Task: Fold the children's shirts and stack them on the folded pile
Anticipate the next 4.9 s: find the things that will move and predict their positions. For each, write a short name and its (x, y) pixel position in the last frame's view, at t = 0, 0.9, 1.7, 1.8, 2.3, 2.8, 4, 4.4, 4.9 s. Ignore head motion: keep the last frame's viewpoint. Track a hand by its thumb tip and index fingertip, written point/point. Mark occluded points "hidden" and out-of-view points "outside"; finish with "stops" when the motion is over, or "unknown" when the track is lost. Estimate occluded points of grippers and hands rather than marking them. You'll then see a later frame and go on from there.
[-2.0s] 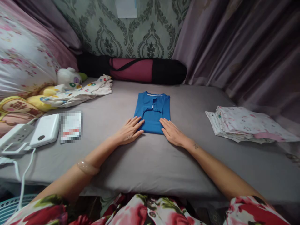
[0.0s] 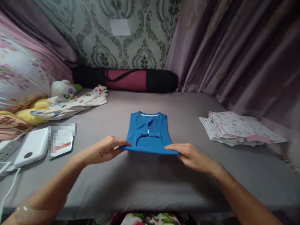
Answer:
blue children's shirt: (149, 133) (150, 123) stops
left hand: (125, 148)/(132, 147) (136, 114)/(135, 115) (143, 116)/(141, 112) (146, 119)/(145, 113) (146, 121)/(145, 115) (144, 119)/(141, 113) (129, 113)/(132, 110) stops
right hand: (178, 153)/(163, 148) (165, 115)/(165, 117) (155, 116)/(155, 112) (149, 120)/(148, 112) (148, 122)/(146, 115) (155, 119)/(159, 113) (139, 119)/(142, 112) (135, 120)/(138, 114) (129, 121)/(130, 113)

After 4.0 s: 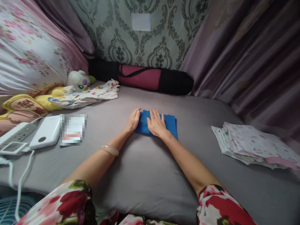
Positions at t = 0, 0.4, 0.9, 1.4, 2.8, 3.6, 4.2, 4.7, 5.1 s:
blue children's shirt: (156, 125) (156, 125) (157, 126) (157, 125) (157, 125) (164, 102) (158, 122) stops
left hand: (138, 111)/(141, 109) (138, 111)/(141, 109) (138, 111)/(141, 109) (155, 122)/(154, 115) (150, 115)/(147, 113) (149, 101)/(152, 98) (139, 128)/(146, 128) (158, 118)/(156, 111) (157, 118)/(155, 112)
right hand: (148, 119)/(151, 113) (144, 120)/(147, 113) (138, 120)/(140, 112) (159, 122)/(161, 116) (169, 120)/(169, 117) (182, 109)/(178, 105) (176, 134)/(168, 133) (158, 119)/(157, 112) (159, 119)/(158, 113)

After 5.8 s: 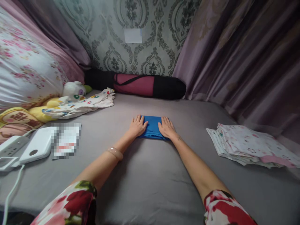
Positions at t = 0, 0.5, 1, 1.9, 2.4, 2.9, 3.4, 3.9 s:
blue children's shirt: (153, 128) (153, 127) (152, 128) (152, 127) (152, 127) (150, 128) (186, 128) (267, 138)
left hand: (148, 122)/(144, 116) (149, 128)/(148, 121) (148, 126)/(142, 119) (136, 122)/(132, 124) (138, 125)/(135, 125) (141, 121)/(139, 122) (176, 119)/(175, 115) (242, 129)/(244, 121)
right hand: (159, 123)/(162, 118) (151, 130)/(150, 122) (157, 127)/(160, 121) (175, 126)/(172, 129) (166, 125)/(167, 128) (166, 127)/(166, 128) (206, 128)/(205, 129) (290, 137)/(284, 134)

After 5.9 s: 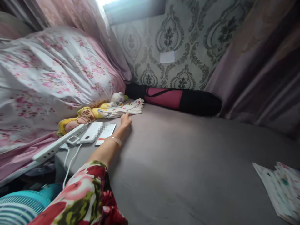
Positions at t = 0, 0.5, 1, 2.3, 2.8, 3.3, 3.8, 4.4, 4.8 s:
white shirt with colorful letters: (126, 108) (124, 108) (123, 107) (154, 116) (175, 146) (177, 166) (178, 165) (179, 174) (183, 154)

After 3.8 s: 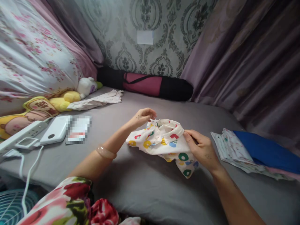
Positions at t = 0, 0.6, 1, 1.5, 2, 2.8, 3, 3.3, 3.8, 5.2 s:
white shirt with colorful letters: (163, 143) (164, 150) (167, 133) (167, 91) (159, 90) (164, 81) (167, 73) (166, 81) (166, 84) (152, 155)
left hand: (155, 118)/(156, 116) (163, 133)/(165, 134) (153, 112)/(153, 111) (145, 58)/(141, 59) (137, 46)/(137, 46) (141, 25)/(139, 29) (143, 26)/(142, 32) (145, 35)/(144, 39) (144, 37)/(147, 37) (127, 62)/(126, 65)
right hand: (185, 134)/(180, 134) (186, 159)/(185, 156) (191, 126)/(189, 123) (200, 66)/(197, 71) (195, 42)/(190, 50) (205, 30)/(202, 41) (208, 32)/(204, 42) (203, 38)/(203, 44) (202, 40)/(200, 51) (219, 68)/(212, 74)

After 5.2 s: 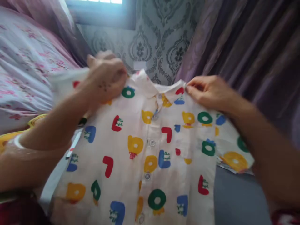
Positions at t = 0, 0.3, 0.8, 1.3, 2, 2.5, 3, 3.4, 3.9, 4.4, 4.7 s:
white shirt with colorful letters: (148, 156) (145, 165) (147, 164) (148, 153) (148, 154) (147, 152) (148, 147) (146, 149) (145, 150) (146, 148) (147, 145)
left hand: (128, 86)/(127, 87) (137, 118)/(136, 119) (139, 122)/(139, 124) (139, 119)/(140, 119) (144, 117)/(144, 117) (137, 121)/(137, 117) (122, 123)/(119, 126) (128, 122)/(125, 122) unknown
right hand: (187, 89)/(184, 93) (166, 120)/(165, 123) (162, 127)/(163, 128) (162, 121)/(162, 122) (159, 120)/(158, 120) (173, 123)/(173, 128) (176, 128)/(178, 130) (178, 135)/(177, 133) (181, 126)/(182, 126) (182, 127)/(184, 127) (184, 139)/(183, 141)

